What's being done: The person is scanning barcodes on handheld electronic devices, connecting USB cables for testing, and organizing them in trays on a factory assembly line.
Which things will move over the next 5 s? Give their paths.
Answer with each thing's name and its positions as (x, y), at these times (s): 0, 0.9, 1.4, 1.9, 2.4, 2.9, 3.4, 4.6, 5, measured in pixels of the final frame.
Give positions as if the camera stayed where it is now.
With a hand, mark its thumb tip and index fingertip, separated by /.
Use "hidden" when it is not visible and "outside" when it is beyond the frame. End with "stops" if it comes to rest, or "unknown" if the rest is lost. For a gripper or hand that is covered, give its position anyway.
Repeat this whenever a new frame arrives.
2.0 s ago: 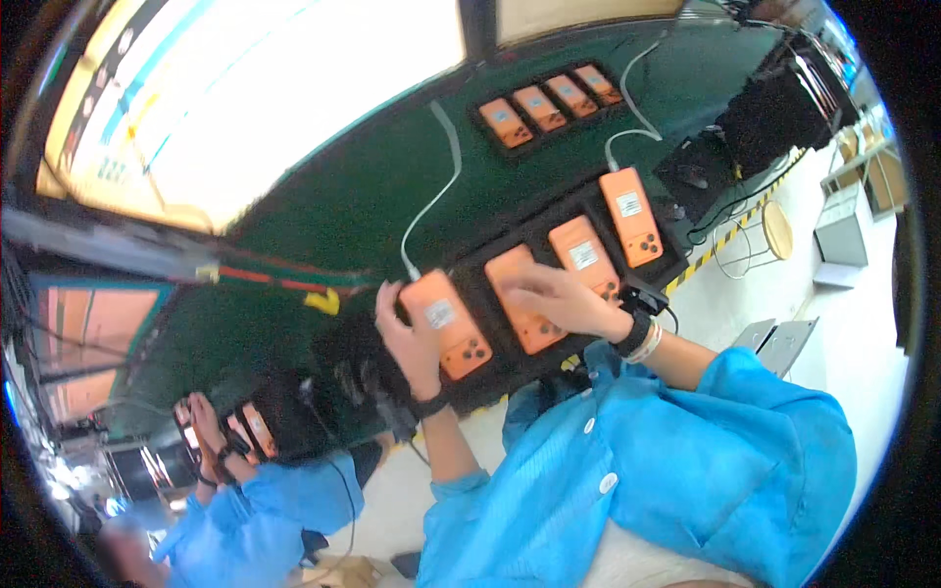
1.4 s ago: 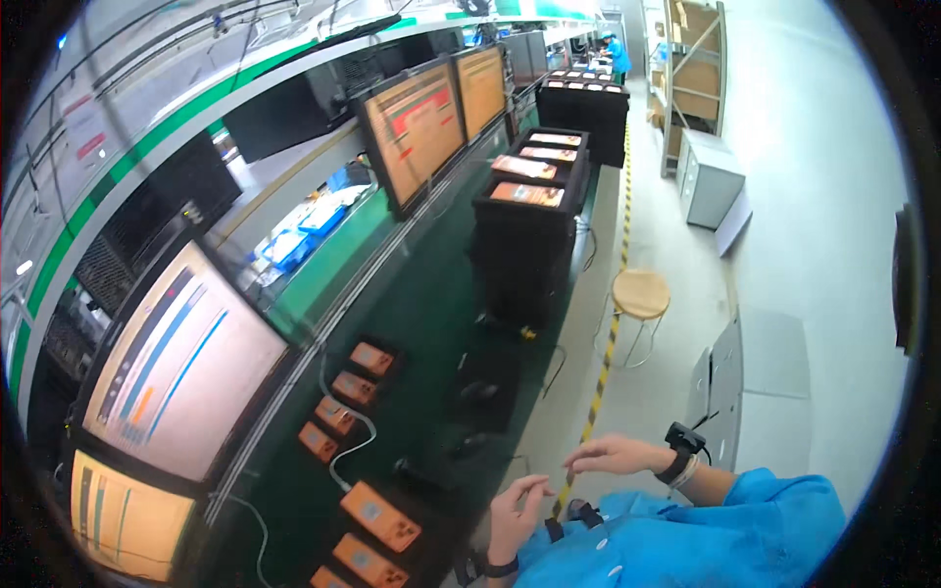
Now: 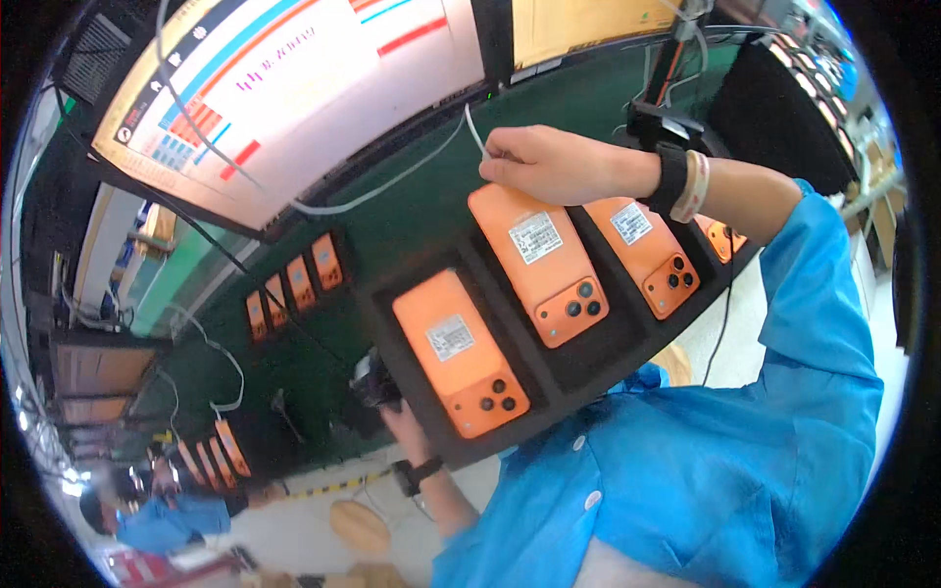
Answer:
black barcode scanner: (378, 384) (588, 330) (534, 349) (363, 391) hidden hidden hidden (425, 345) (425, 345)
white USB cable: (346, 206) (339, 231) (328, 250) (312, 231) (322, 254) (362, 162) (377, 197) (370, 192) (370, 192)
orange smartphone: (538, 262) (550, 285) (554, 283) (544, 277) (539, 295) (540, 303) (564, 309) (514, 250) (514, 250)
black foam tray of orange phones: (291, 288) (291, 288) (291, 288) (291, 288) (291, 288) (291, 288) (291, 288) (291, 288) (369, 254)
orange smartphone: (326, 262) (326, 262) (326, 262) (326, 262) (326, 262) (326, 262) (326, 262) (326, 262) (416, 222)
left hand: (405, 392)/(392, 385) (553, 384)/(536, 364) (507, 392)/(487, 382) (399, 396)/(396, 393) (426, 363)/(423, 361) (523, 315)/(483, 268) (549, 327)/(515, 286) (342, 317)/(348, 316) (337, 275)/(348, 277)
right hand: (482, 169)/(498, 170) (535, 262)/(515, 202) (514, 253)/(518, 206) (481, 189)/(496, 222) (487, 237)/(476, 215) (494, 217)/(477, 192) (521, 215)/(501, 173) (668, 232)/(656, 216) (738, 372)/(731, 362)

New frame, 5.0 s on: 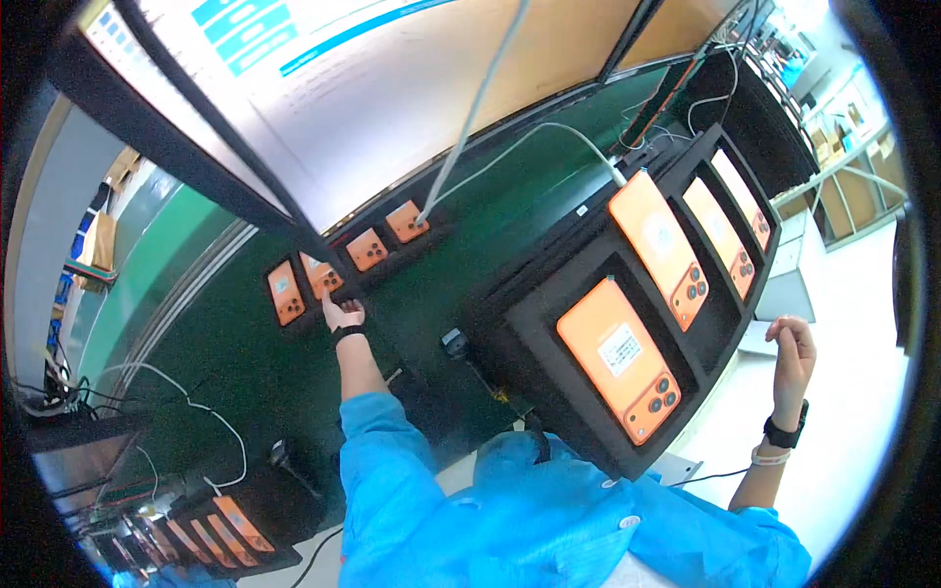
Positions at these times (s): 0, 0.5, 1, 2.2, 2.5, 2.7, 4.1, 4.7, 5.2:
black foam tray of orange phones: (348, 262) (352, 308) (456, 524) (678, 587) (849, 405) (832, 315) (704, 277) stops
orange smartphone: (407, 222) (403, 237) (498, 447) (805, 541) (850, 321) (828, 258) (755, 212) stops
left hand: (320, 289)/(333, 291) (349, 331)/(351, 321) (404, 463)/(390, 438) outside (685, 534)/(652, 505) (688, 468)/(648, 427) unknown
right hand: (785, 332)/(779, 326) (720, 392)/(713, 393) (714, 396)/(710, 399) (795, 371)/(747, 365) (825, 289)/(809, 252) (804, 256)/(793, 219) (712, 237)/(708, 245) (667, 220)/(655, 224) (769, 199)/(756, 193)

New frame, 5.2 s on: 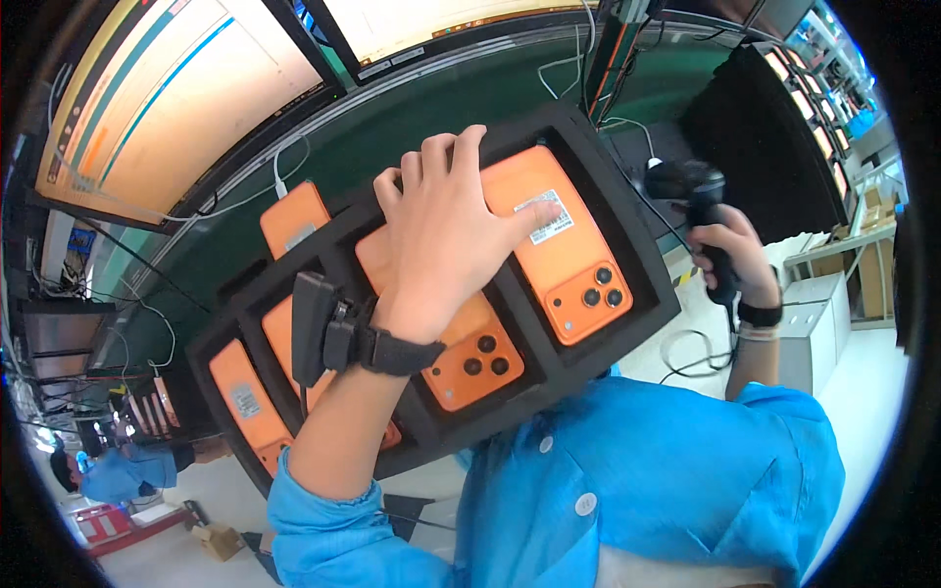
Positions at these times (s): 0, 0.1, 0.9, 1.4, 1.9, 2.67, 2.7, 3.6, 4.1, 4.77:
black foam tray of orange phones: (426, 309) (426, 309) (426, 309) (426, 309) (426, 309) (426, 309) (426, 309) (426, 309) (426, 309) (404, 340)
orange smartphone: (559, 243) (559, 243) (558, 243) (564, 246) (537, 270) (547, 261) (547, 261) (588, 243) (590, 248) (525, 206)
black barcode scanner: (701, 213) (723, 211) (670, 208) (642, 271) (557, 232) (608, 179) (608, 179) hidden hidden hidden
white USB cable: (588, 37) (588, 37) (588, 37) (588, 37) (588, 37) (610, 12) (607, 8) outside outside (559, 49)
left hand: (551, 216)/(473, 131) (552, 213)/(473, 129) (545, 202)/(468, 124) (526, 217)/(496, 166) (492, 219)/(472, 192) (510, 211)/(485, 195) (511, 210)/(487, 196) (593, 226)/(528, 133) (594, 220)/(509, 121) (446, 226)/(415, 178)
right hand: (697, 231)/(683, 220) (729, 234)/(717, 226) (668, 248)/(656, 246) (642, 304)/(633, 296) (556, 247)/(562, 235) (564, 113)/(549, 109) (564, 110)/(548, 109) (581, 77)/(549, 7) (581, 103)/(559, 34) (552, 144)/(523, 102)

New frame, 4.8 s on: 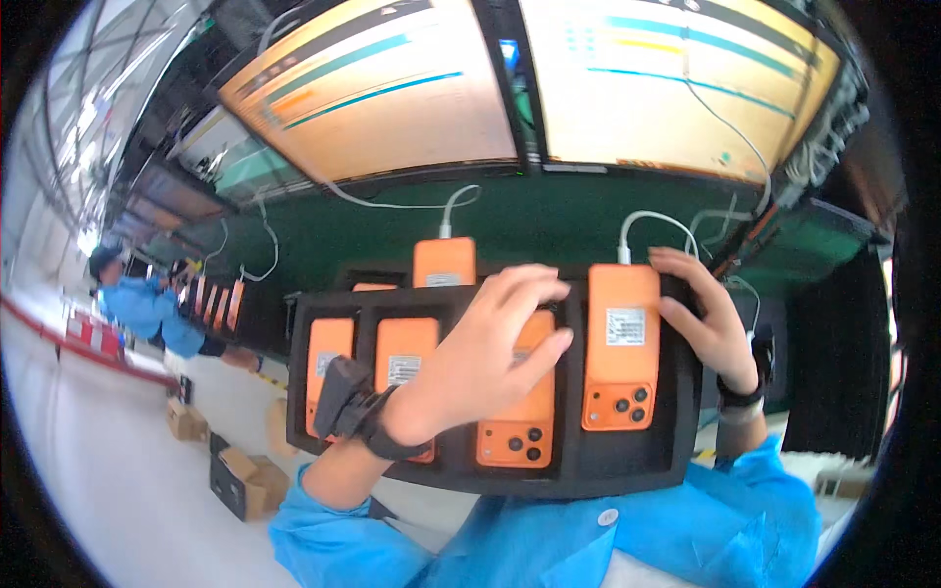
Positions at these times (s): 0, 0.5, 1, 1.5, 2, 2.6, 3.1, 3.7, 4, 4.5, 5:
black foam tray of orange phones: (478, 390) (472, 385) (540, 329) (540, 329) hidden hidden hidden hidden hidden hidden hidden
white USB cable: (271, 235) (271, 235) (271, 235) (271, 235) (271, 235) (261, 255) (353, 285) (242, 271) (237, 264) (230, 259) (363, 262)
black barcode scanner: hidden (276, 316) (276, 316) (276, 316) (276, 316) (276, 316) (328, 350) (235, 314) (229, 312) (220, 308) (331, 316)
left hand: (560, 338)/(557, 291) (286, 399)/(297, 382) (280, 409)/(305, 397) (249, 400)/(256, 397) (226, 360)/(229, 359) (241, 295)/(240, 283) (239, 310)/(242, 280) (241, 308)/(241, 278) (244, 306)/(241, 279) (244, 305)/(243, 279) (240, 308)/(240, 292)
right hand: (667, 306)/(663, 261) (691, 307)/(694, 261) (726, 413)/(723, 408) (257, 405)/(263, 401) (265, 285)/(273, 272) (255, 278)/(262, 283) (332, 321)/(334, 326) (229, 323)/(236, 318) (224, 325)/(234, 317) (219, 320)/(228, 316) (332, 321)/(340, 322)

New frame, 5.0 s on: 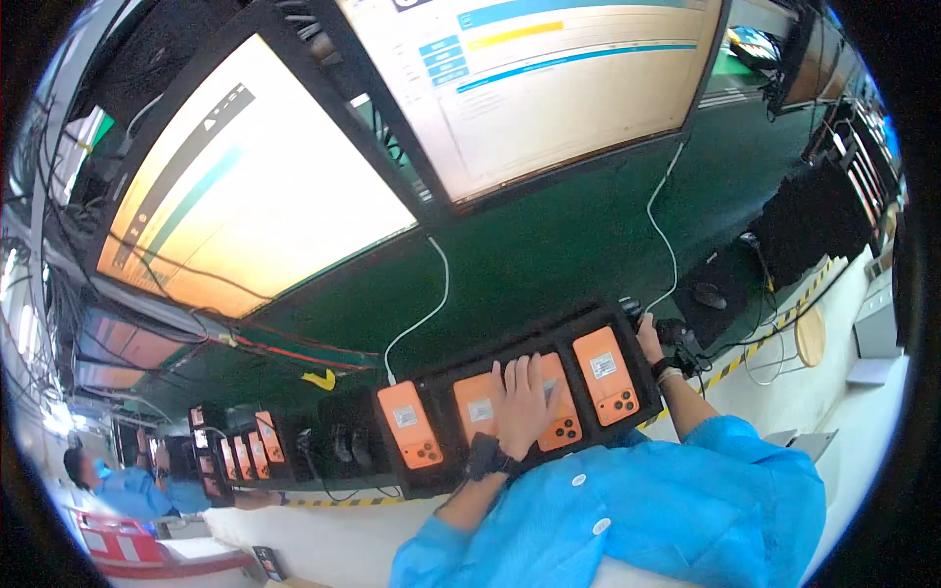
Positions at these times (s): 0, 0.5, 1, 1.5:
white USB cable: (657, 225) (618, 241) (620, 281) (605, 257)
black barcode scanner: (635, 315) (639, 324) (646, 342) (646, 342)
orange smartphone: (553, 401) (554, 399) (555, 418) (532, 380)
left hand: (553, 383)/(533, 358) (563, 393)/(553, 368) (567, 407)/(544, 373) (429, 379)/(397, 366)
right hand: (622, 326)/(637, 319) (581, 333)/(580, 331) (552, 394)/(555, 390) (537, 350)/(533, 331)

